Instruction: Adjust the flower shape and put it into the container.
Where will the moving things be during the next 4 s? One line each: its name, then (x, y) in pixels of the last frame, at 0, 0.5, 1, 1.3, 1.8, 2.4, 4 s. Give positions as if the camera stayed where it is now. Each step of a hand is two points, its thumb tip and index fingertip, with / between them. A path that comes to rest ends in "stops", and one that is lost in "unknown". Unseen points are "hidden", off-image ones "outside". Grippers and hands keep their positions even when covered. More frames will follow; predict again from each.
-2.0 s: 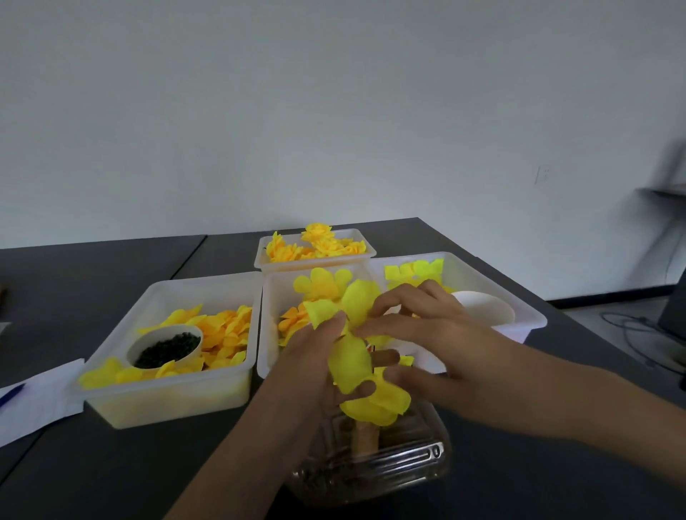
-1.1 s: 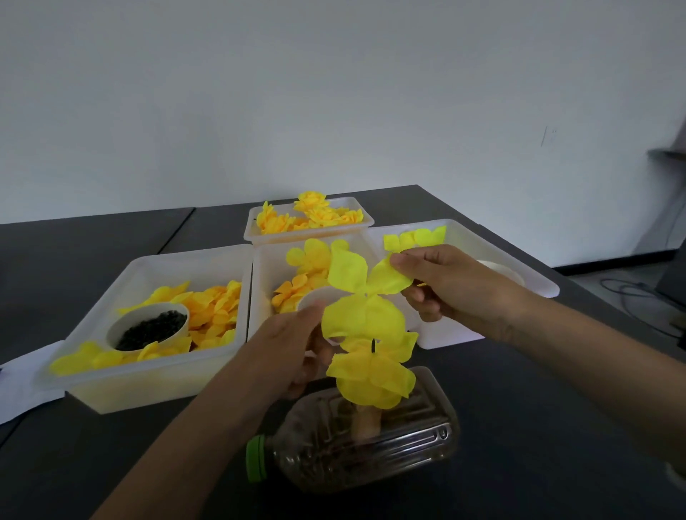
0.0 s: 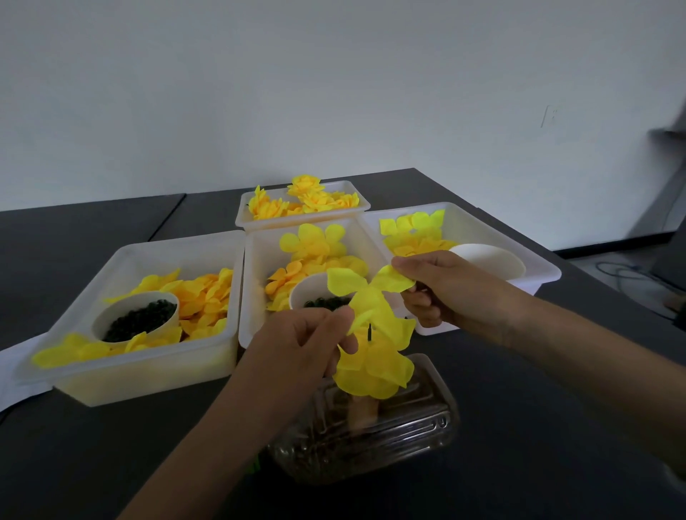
yellow fabric petal layer: (371, 289) (378, 288) (375, 288) (374, 290) (371, 320) (370, 338) (358, 325)
left hand: (350, 306)/(356, 357) (360, 315)/(347, 349) (350, 316)/(343, 353) (350, 315)/(345, 351) (359, 341)/(336, 370) (368, 359)/(332, 391) (299, 282)/(310, 281)
right hand: (390, 259)/(416, 285) (397, 242)/(411, 276) (382, 248)/(406, 276) (380, 257)/(401, 288) (374, 279)/(403, 302) (369, 302)/(398, 325) (398, 196)/(417, 213)

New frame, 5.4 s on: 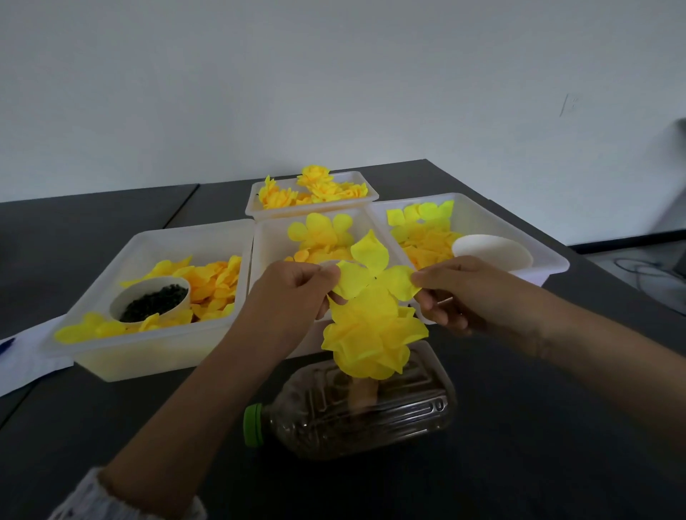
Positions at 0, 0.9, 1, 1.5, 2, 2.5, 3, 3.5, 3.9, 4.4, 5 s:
yellow fabric petal layer: (374, 277) (374, 285) (374, 285) (374, 276) (372, 297) (370, 313) (370, 325) (370, 321) hidden hidden hidden
left hand: (330, 263)/(332, 307) (334, 262)/(341, 304) (337, 257)/(344, 311) (340, 257)/(327, 317) (327, 277)/(330, 331) (331, 293)/(324, 336) (334, 316)/(328, 352) (296, 275)/(293, 297) (389, 352)/(394, 304) (397, 382)/(399, 305) (389, 380)/(398, 313)
right hand: (405, 274)/(428, 311) (401, 275)/(408, 307) (404, 273)/(401, 298) (403, 275)/(409, 286) (410, 285)/(428, 316) (405, 299)/(427, 326) (395, 319)/(414, 346) (407, 278)/(436, 324) (446, 272)/(468, 307) (477, 241)/(484, 268) (464, 270)/(465, 270)

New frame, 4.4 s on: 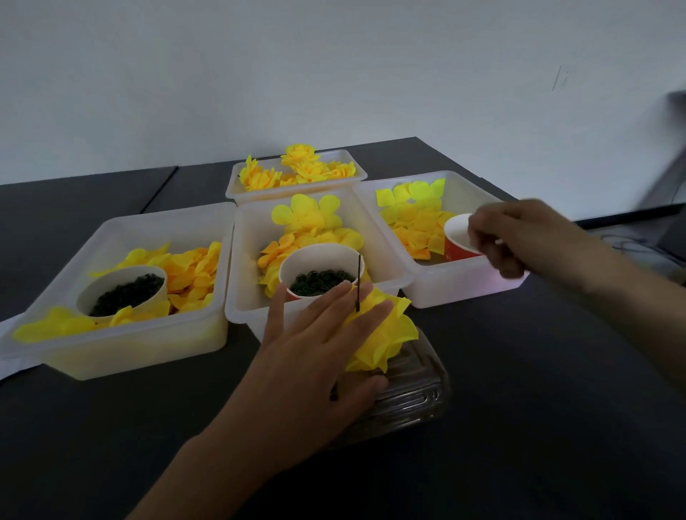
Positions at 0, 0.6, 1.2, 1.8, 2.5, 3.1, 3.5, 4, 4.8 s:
green star-shaped plastic calyx: hidden hidden (475, 238) (470, 216) (359, 263) (360, 260) (354, 256) (359, 272) (358, 311)
left hand: (388, 374)/(389, 291) (380, 372)/(389, 299) (381, 370)/(387, 304) (382, 364)/(390, 305) (382, 358)/(391, 300) (380, 358)/(389, 300) (380, 357)/(389, 300) (379, 357)/(388, 296) (371, 376)/(392, 315)
right hand: (472, 220)/(480, 249) (457, 251)/(457, 252) (456, 224)/(476, 238) (484, 215)/(474, 218) (370, 255)/(353, 256) (375, 249)/(373, 257) (370, 257)/(364, 259) (372, 273)/(373, 277) (341, 302)/(355, 305)

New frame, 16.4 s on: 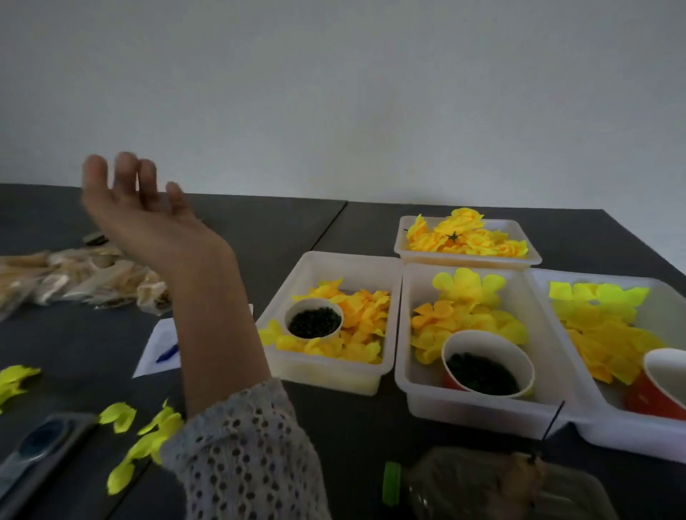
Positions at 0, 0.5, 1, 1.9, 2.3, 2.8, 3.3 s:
small dark plastic flower piece: hidden hidden hidden hidden (575, 411) (558, 396) (578, 391)

